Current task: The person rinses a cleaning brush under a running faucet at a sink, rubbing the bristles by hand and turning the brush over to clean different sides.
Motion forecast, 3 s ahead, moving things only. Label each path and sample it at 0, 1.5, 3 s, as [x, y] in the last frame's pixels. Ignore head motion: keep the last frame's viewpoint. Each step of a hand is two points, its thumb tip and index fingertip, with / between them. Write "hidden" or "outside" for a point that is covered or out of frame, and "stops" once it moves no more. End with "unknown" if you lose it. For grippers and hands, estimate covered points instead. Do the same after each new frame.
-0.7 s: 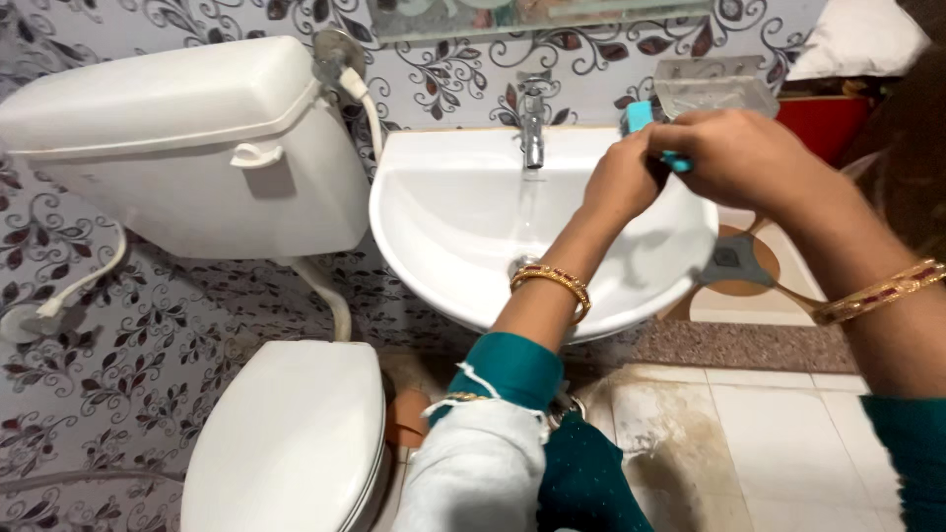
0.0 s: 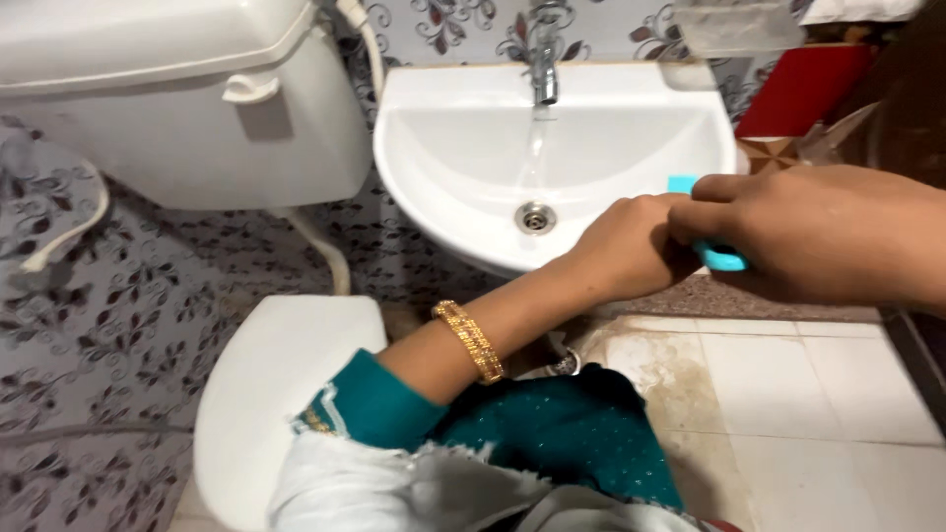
turquoise cleaning brush: [698, 222] [421, 139] [527, 184]
left hand: [701, 248]/[700, 225] [408, 150]/[408, 149] [536, 181]/[530, 199]
right hand: [717, 273]/[702, 232] [420, 153]/[410, 131] [528, 140]/[532, 138]

